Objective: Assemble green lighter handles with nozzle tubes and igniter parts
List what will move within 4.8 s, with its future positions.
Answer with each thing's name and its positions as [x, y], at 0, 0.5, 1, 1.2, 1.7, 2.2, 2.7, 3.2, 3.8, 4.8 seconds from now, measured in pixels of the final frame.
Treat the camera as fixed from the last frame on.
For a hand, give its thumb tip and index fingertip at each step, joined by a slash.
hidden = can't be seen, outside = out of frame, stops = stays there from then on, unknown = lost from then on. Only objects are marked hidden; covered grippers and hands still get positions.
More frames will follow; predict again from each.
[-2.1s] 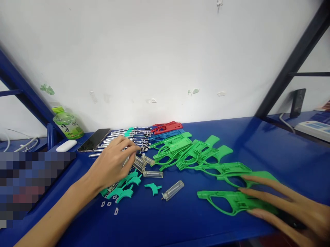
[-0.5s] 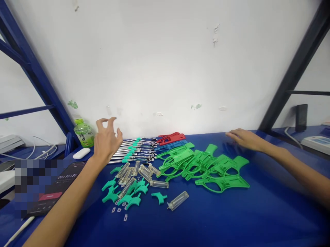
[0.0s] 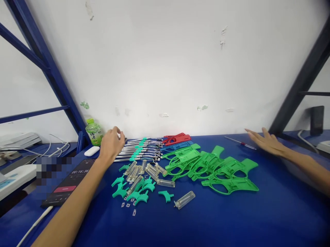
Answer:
green lighter handle shell: [183, 152] [183, 152] [183, 152] [183, 152] [183, 152] [183, 152] [181, 150] [185, 147] [193, 136] [191, 138]
left hand: [124, 134]/[119, 130] [130, 143]/[125, 139] [130, 142]/[126, 138] [129, 142]/[125, 137] [131, 142]/[127, 137] [130, 142]/[127, 137] [137, 141]/[135, 135] [135, 140]/[133, 134] [137, 145]/[135, 140] [141, 146]/[139, 142]

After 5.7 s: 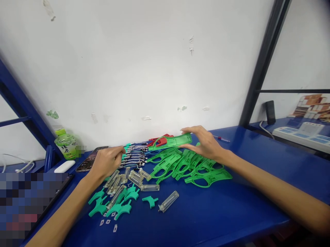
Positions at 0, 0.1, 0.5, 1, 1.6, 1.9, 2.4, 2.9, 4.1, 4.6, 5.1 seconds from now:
green lighter handle shell: [173, 141] [173, 141] [183, 138] [217, 214] stops
green lighter handle shell: [196, 150] [196, 150] [196, 150] [196, 150] [199, 150] [202, 148] [204, 130] [186, 138] [190, 140] stops
left hand: [126, 155]/[124, 151] [126, 155]/[124, 151] [127, 156]/[124, 152] [128, 157]/[126, 153] [128, 158]/[126, 154] [129, 158]/[127, 154] [129, 157]/[127, 154] [139, 153]/[139, 145] [147, 161]/[146, 156] stops
right hand: [181, 144]/[179, 133] [181, 144]/[179, 133] [190, 143]/[186, 135] [227, 196]/[212, 174] [200, 149]/[195, 145] [204, 146]/[200, 143] [201, 136]/[199, 131] [186, 145]/[183, 136] [190, 155]/[185, 149] [193, 157]/[186, 152] [195, 156]/[190, 151]

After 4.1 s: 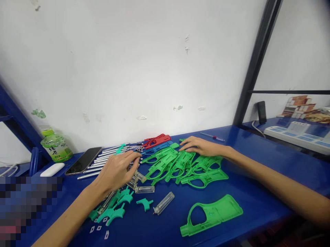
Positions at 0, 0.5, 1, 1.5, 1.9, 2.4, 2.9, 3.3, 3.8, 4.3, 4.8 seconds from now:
green lighter handle shell: [180, 162] [180, 162] [183, 161] [184, 159] [185, 150] [185, 157] [185, 160] [185, 160] [185, 160] [185, 160] [190, 156]
right hand: [186, 154]/[181, 149] [189, 157]/[182, 152] [191, 155]/[186, 150] [192, 151]/[188, 148] [191, 142]/[188, 140] [188, 146]/[186, 141] [177, 154]/[173, 149] [178, 154]/[174, 149] [181, 152]/[177, 148] [181, 152]/[177, 148] [191, 147]/[188, 144]

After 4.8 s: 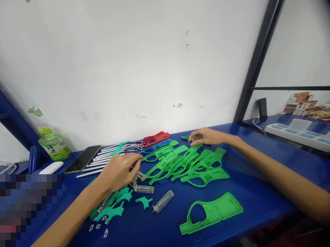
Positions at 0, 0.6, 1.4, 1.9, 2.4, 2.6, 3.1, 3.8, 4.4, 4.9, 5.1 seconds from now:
right hand: [191, 145]/[188, 142] [192, 148]/[189, 145] [209, 151]/[204, 149] [210, 155]/[205, 153] [204, 150]/[200, 148] [201, 149]/[197, 146] [196, 157]/[191, 153] [201, 155]/[197, 152] [201, 158]/[196, 154] unknown

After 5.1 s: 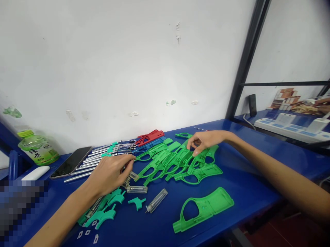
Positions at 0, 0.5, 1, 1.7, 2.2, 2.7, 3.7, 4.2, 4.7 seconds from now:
green lighter handle shell: [205, 207] [205, 207] [205, 207] [205, 207] [205, 207] [205, 207] [205, 207] [215, 193] [227, 178]
green lighter handle shell: [159, 160] [159, 160] [159, 160] [157, 161] [158, 160] [163, 161] [158, 151] [162, 204] [174, 218]
left hand: [136, 162]/[135, 161] [136, 162]/[136, 160] [135, 162]/[136, 163] [147, 173]/[142, 172] [146, 173]/[141, 170] [146, 168]/[140, 170] [143, 157]/[136, 168] [137, 203]/[124, 231] [143, 216]/[148, 215]
right hand: [193, 155]/[188, 152] [195, 155]/[189, 152] [185, 148]/[182, 145] [176, 157]/[172, 150] [176, 157]/[172, 150] unknown

